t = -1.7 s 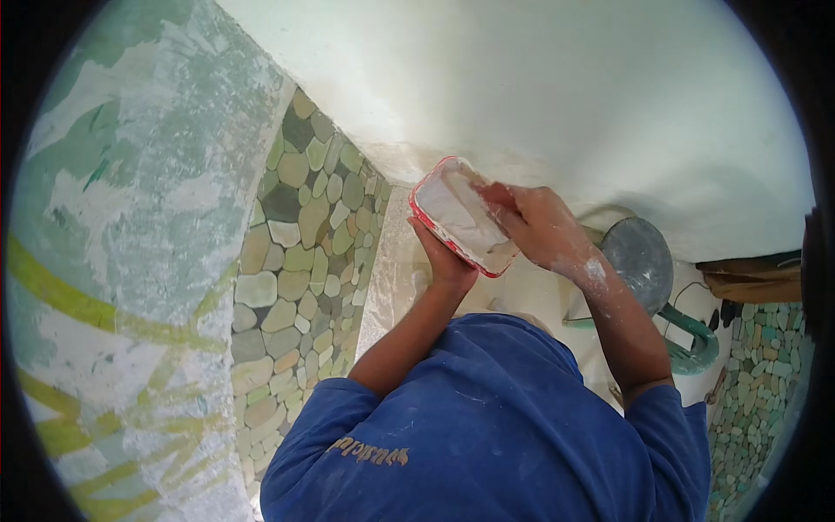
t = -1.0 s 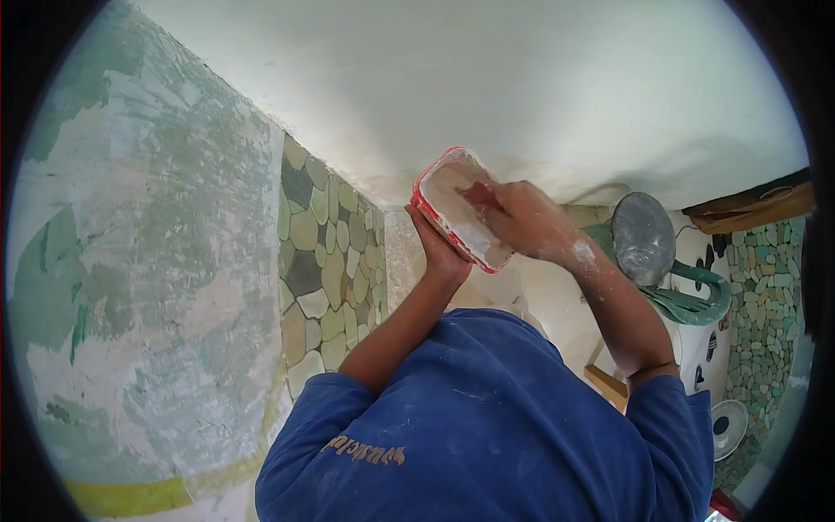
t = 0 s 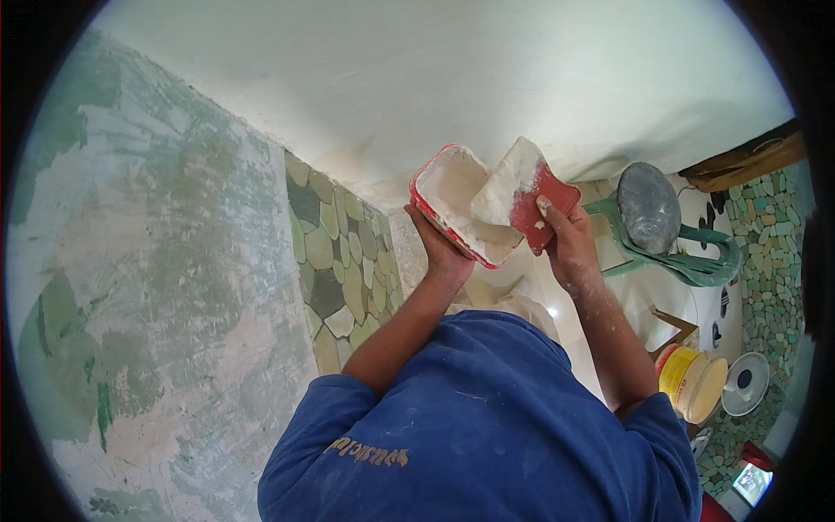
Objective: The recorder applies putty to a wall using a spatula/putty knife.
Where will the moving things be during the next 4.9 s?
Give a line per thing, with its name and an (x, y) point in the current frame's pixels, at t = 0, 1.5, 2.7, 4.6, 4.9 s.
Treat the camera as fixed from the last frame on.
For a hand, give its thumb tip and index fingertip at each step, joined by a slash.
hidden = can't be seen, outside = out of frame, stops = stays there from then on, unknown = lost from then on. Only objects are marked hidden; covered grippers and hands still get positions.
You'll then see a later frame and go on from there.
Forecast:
red plastic putty tub: (462, 206) (446, 187) (369, 206) (355, 207) (358, 211)
red putty scraper: (527, 196) (564, 132) (474, 109) (463, 108) (536, 107)
left hand: (404, 208)/(444, 180) (420, 172)/(455, 174) (384, 196)/(390, 182) (364, 195)/(379, 184) (358, 202)/(381, 185)
right hand: (544, 201)/(533, 197) (566, 134)/(566, 131) (477, 127)/(481, 112) (474, 129)/(472, 114) (524, 124)/(532, 114)

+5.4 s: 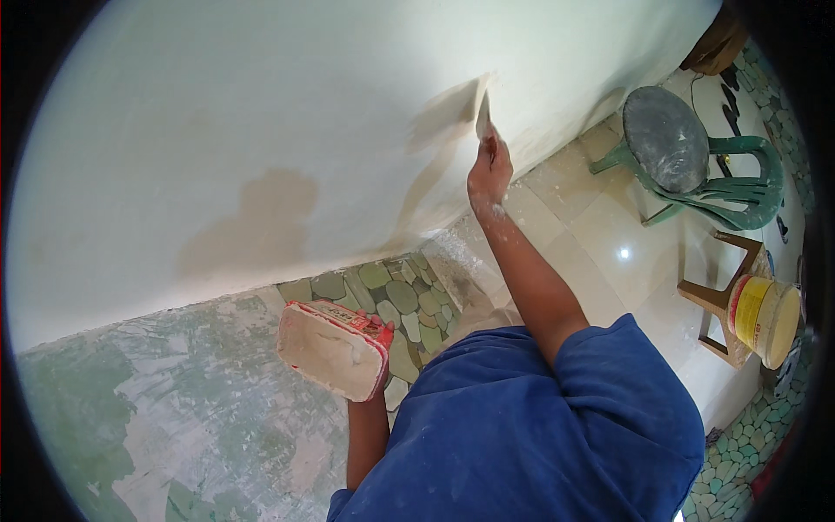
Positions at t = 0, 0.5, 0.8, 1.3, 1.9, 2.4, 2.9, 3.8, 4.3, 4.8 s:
red putty scraper: (485, 117) (471, 144) (433, 145) (437, 124) (436, 177) (469, 192) (479, 126) (414, 149) (490, 110) (426, 160)
right hand: (477, 149)/(478, 130) (473, 166)/(472, 154) (437, 171)/(438, 156) (432, 147)/(440, 123) (454, 184)/(442, 169) (481, 203)/(476, 188) (480, 152)/(484, 135) (418, 179)/(416, 155) (484, 133)/(488, 117) (443, 183)/(437, 161)

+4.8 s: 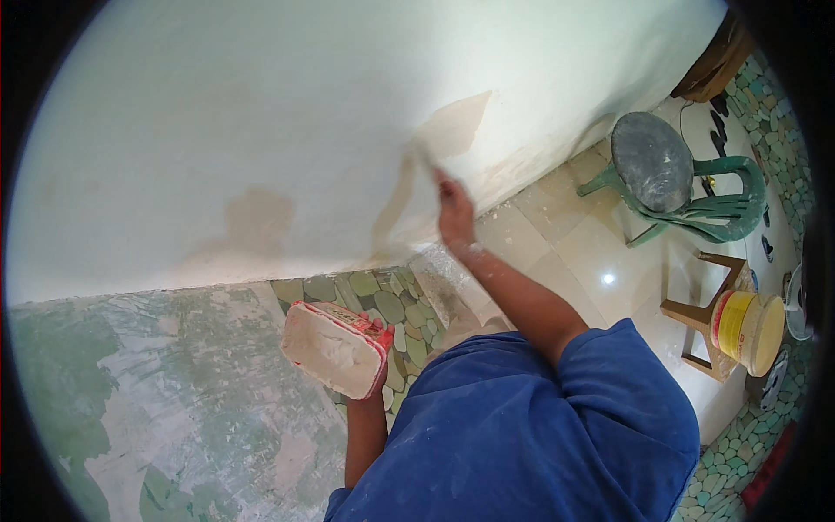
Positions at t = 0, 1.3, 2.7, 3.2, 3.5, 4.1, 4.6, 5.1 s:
red plastic putty tub: (337, 348) (344, 336) (345, 341) (349, 342) (344, 344) (356, 330) (363, 307) (425, 251)
red putty scraper: (431, 166) (374, 200) (459, 121) (461, 169) (471, 140) (460, 197) (514, 207) (455, 240)
left hand: (326, 343)/(343, 314) (347, 325)/(356, 305) (339, 335)/(358, 309) (346, 334)/(359, 311) (350, 335)/(356, 313) (370, 320)/(372, 300) (366, 298)/(385, 280) (389, 257)/(421, 218)
right hand: (444, 188)/(441, 167) (401, 215)/(390, 195) (449, 150)/(456, 129) (463, 187)/(460, 172) (464, 158)/(469, 146) (479, 201)/(467, 186) (525, 212)/(519, 200) (489, 244)/(474, 228)

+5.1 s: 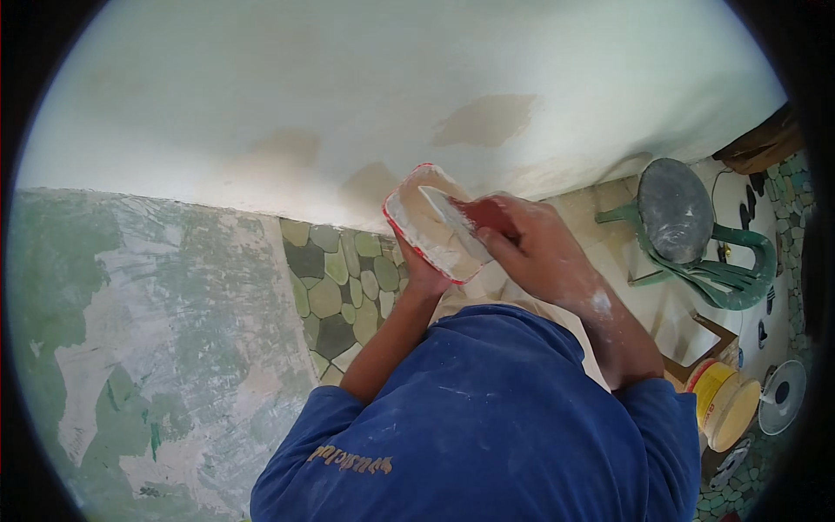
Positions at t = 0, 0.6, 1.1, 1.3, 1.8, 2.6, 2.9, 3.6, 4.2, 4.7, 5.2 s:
red plastic putty tub: (434, 224) (471, 226) (466, 223) (454, 222) (423, 213) (399, 209) (408, 214) (415, 222) (427, 211) (376, 232) (381, 226)
red putty scraper: (465, 218) (480, 211) (465, 224) (466, 226) (457, 237) (430, 231) (425, 238) (448, 223) (565, 212) (551, 142) (561, 175)
left hand: (399, 221)/(438, 193) (416, 222)/(453, 190) (408, 220)/(452, 192) (397, 220)/(441, 191) (369, 217)/(409, 186) (349, 211)/(395, 178) (353, 208)/(403, 180) (362, 205)/(411, 187) (408, 202)/(450, 202) (378, 220)/(409, 213) (381, 215)/(410, 207)
right hand: (494, 230)/(484, 212) (493, 224)/(488, 211) (476, 236)/(469, 225) (476, 233)/(467, 220) (454, 251)/(452, 243) (431, 244)/(428, 236) (423, 254)/(422, 246) (457, 241)/(461, 220) (568, 225)/(568, 209) (543, 147)/(551, 144) (560, 185)/(560, 180)

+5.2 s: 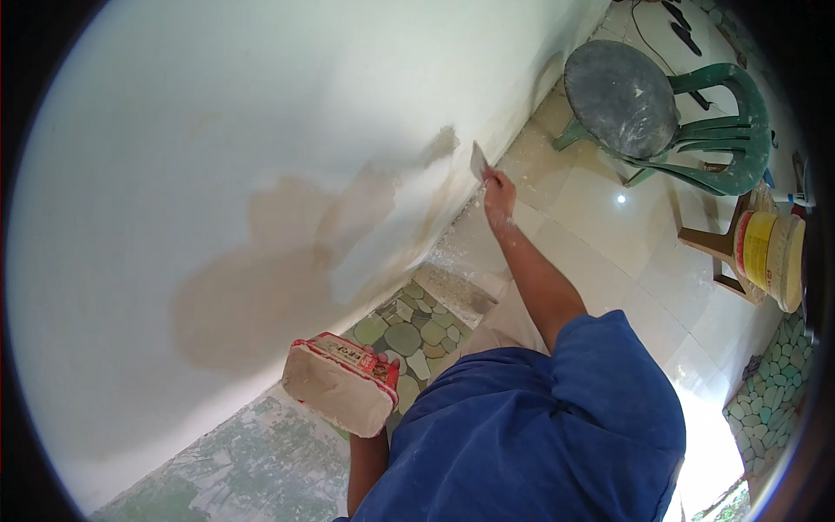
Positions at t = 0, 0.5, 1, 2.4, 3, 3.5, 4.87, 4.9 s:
red plastic putty tub: (341, 384) (329, 389) (328, 392) hidden (333, 396) (334, 395) (341, 399) (341, 401)
red putty scraper: (480, 163) (441, 161) (478, 150) (481, 138) (448, 183) (417, 203) (431, 214) (432, 215)
left hand: (334, 375)/(352, 347) (320, 385)/(334, 352) (323, 388)/(338, 353) unknown
right hand: (486, 174)/(484, 168) (447, 179)/(443, 168) (482, 155)/(481, 150) (484, 143)/(481, 136) (451, 197)/(448, 183) (432, 211)/(427, 198) (442, 220)/(438, 203) (444, 220)/(438, 204)

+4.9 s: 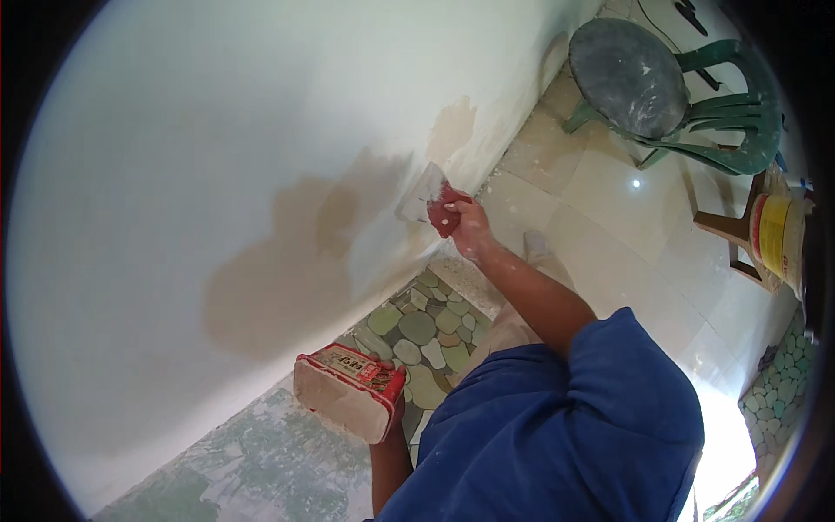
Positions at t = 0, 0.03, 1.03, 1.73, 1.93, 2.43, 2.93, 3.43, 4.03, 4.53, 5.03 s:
red plastic putty tub: (347, 391) (347, 394) (360, 378) (357, 397) (359, 394) (365, 392) (378, 384) (385, 382) (394, 381) (385, 378) (383, 376)
red putty scraper: (434, 201) (435, 202) (330, 398) (362, 419) (364, 420) (368, 411) (366, 405) (378, 408) (378, 391) stops
left hand: (346, 386)/(355, 357) (347, 387)/(355, 358) (336, 399)/(332, 362) (340, 417)/(332, 382) (343, 415)/(337, 379) (346, 416)/(344, 376) (354, 403)/(355, 370) unknown
right hand: (446, 206)/(441, 189) (448, 207)/(442, 190) (348, 407)/(336, 392) (369, 429)/(364, 414) (372, 430)/(366, 414) (374, 419)/(367, 397) (377, 416)/(369, 392) (384, 415)/(378, 395) (391, 401)/(382, 381) (396, 399)/(386, 380) (389, 402)/(381, 381)

